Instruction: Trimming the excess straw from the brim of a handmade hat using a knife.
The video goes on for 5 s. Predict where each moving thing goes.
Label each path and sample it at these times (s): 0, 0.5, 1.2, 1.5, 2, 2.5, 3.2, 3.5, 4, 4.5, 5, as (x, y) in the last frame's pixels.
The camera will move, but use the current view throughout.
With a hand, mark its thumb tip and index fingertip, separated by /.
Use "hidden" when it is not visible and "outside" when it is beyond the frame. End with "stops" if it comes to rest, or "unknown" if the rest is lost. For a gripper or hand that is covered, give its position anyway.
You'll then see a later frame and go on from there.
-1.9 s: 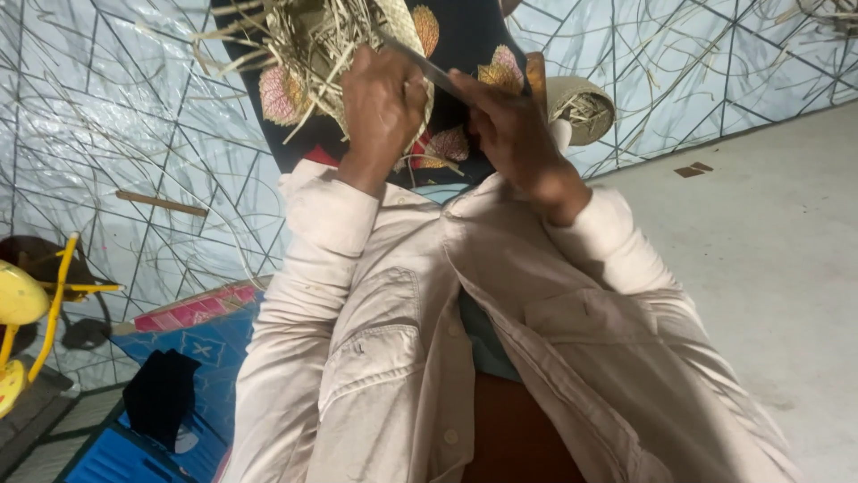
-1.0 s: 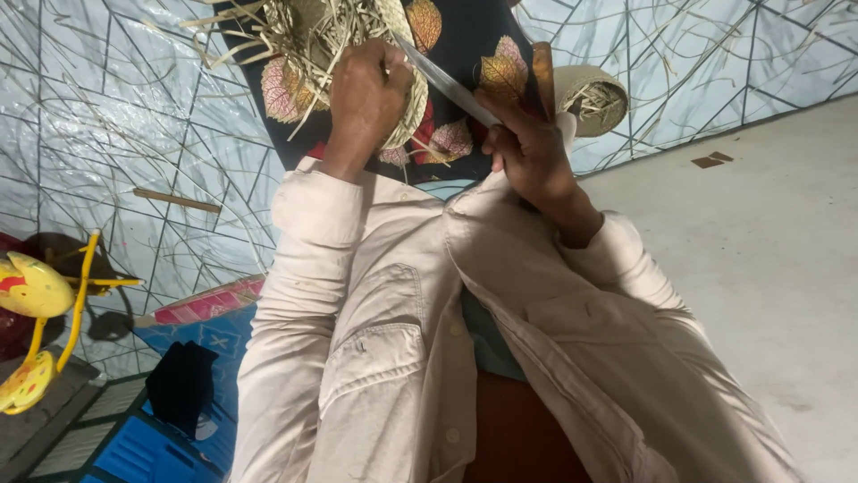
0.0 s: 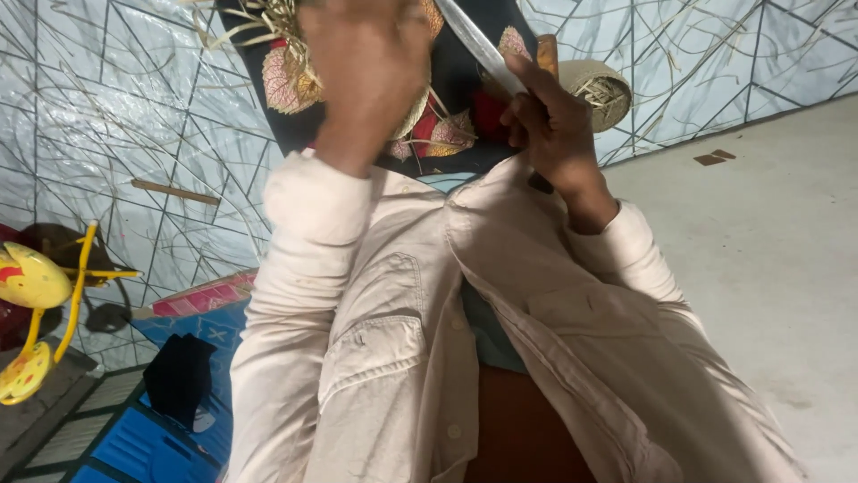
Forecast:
metal knife with dark handle: (504, 76) (474, 94) (463, 81) (474, 89) (473, 90) (454, 84) (505, 77) (501, 84) (482, 93) stops
woven straw hat with loose strands: (322, 27) (348, 39) (349, 40) (349, 38) (348, 38) (347, 38) (316, 29) (350, 32) (352, 40) stops
left hand: (408, 16)/(403, 13) (396, 69)/(399, 69) (401, 67)/(402, 72) (404, 69)/(403, 71) (403, 69)/(408, 71) (405, 70)/(413, 76) (408, 45)/(414, 13) (408, 67)/(405, 70) (412, 81)/(416, 72) (412, 80)/(417, 71) (416, 70)/(414, 78)
right hand: (523, 101)/(511, 61) (502, 124)/(482, 83) (491, 105)/(467, 67) (503, 116)/(481, 78) (505, 120)/(483, 81) (481, 118)/(459, 79) (531, 106)/(515, 66) (522, 107)/(507, 71) (512, 121)/(489, 83) stops

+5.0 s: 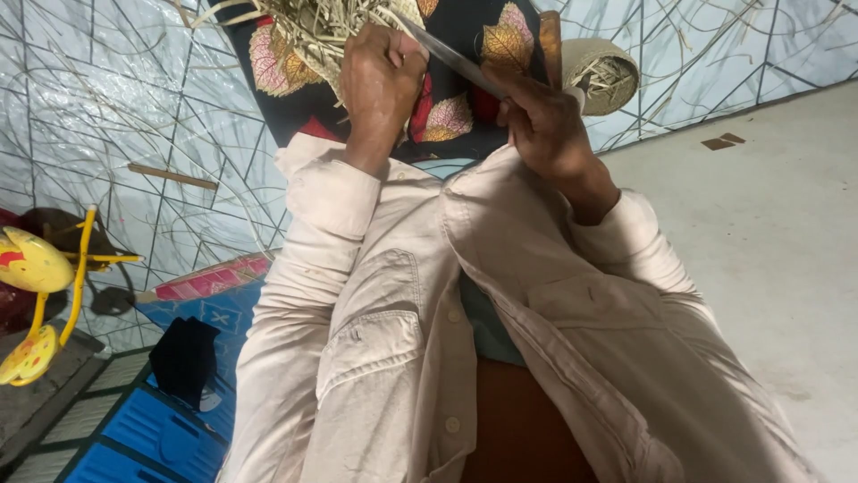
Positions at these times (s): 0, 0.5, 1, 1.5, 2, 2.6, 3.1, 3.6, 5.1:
metal knife with dark handle: (479, 78) (453, 69) (452, 73) (523, 51) (519, 67) (515, 67) (519, 63) (519, 56) (550, 43)
woven straw hat with loose strands: (349, 24) (347, 23) (348, 22) (370, 27) (350, 19) (342, 3) (359, 1) (361, 14) (370, 16)
left hand: (413, 55)/(411, 63) (406, 57)/(401, 57) (414, 49)/(404, 55) (330, 8)/outside (389, 51)/(394, 63) (394, 5)/outside (412, 66)/(416, 47) outside/(353, 2) (456, 121)/(445, 124)
right hand: (512, 103)/(489, 68) (488, 96)/(462, 59) (468, 103)/(456, 63) (539, 79)/(530, 31) (545, 101)/(529, 54) (546, 103)/(523, 59) (549, 100)/(528, 55) (551, 96)/(531, 53) (563, 80)/(558, 38)

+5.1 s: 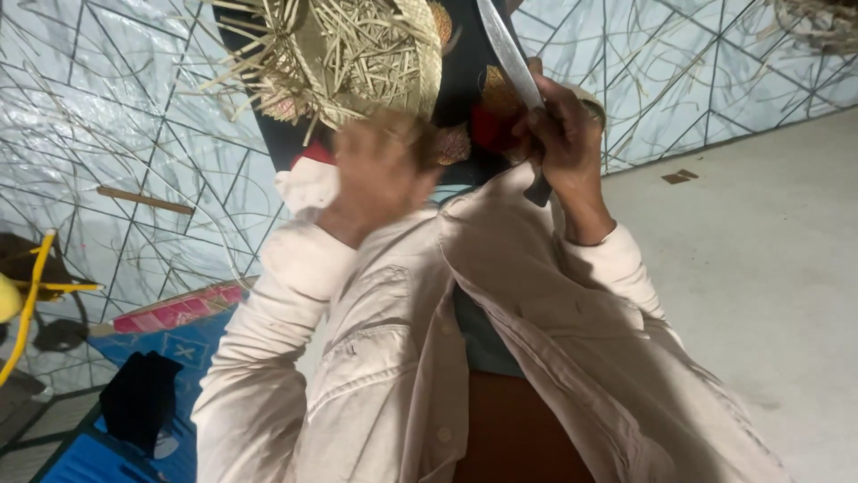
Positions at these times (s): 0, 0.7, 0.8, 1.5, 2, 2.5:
metal knife with dark handle: (524, 83) (491, 92) (488, 98) (486, 92) (486, 81) (472, 75)
woven straw hat with loose strands: (365, 54) (356, 68) (355, 67) (356, 69) stops
left hand: (442, 149)/(432, 151) (401, 38)/(397, 42) (399, 49)/(398, 52) (411, 55)/(407, 64) (412, 69)/(405, 63) (401, 68)/(402, 65)
right hand: (536, 116)/(531, 80) (511, 123)/(502, 80) (508, 130)/(497, 86) (510, 124)/(496, 83) (506, 115)/(497, 76) (499, 99)/(484, 69)

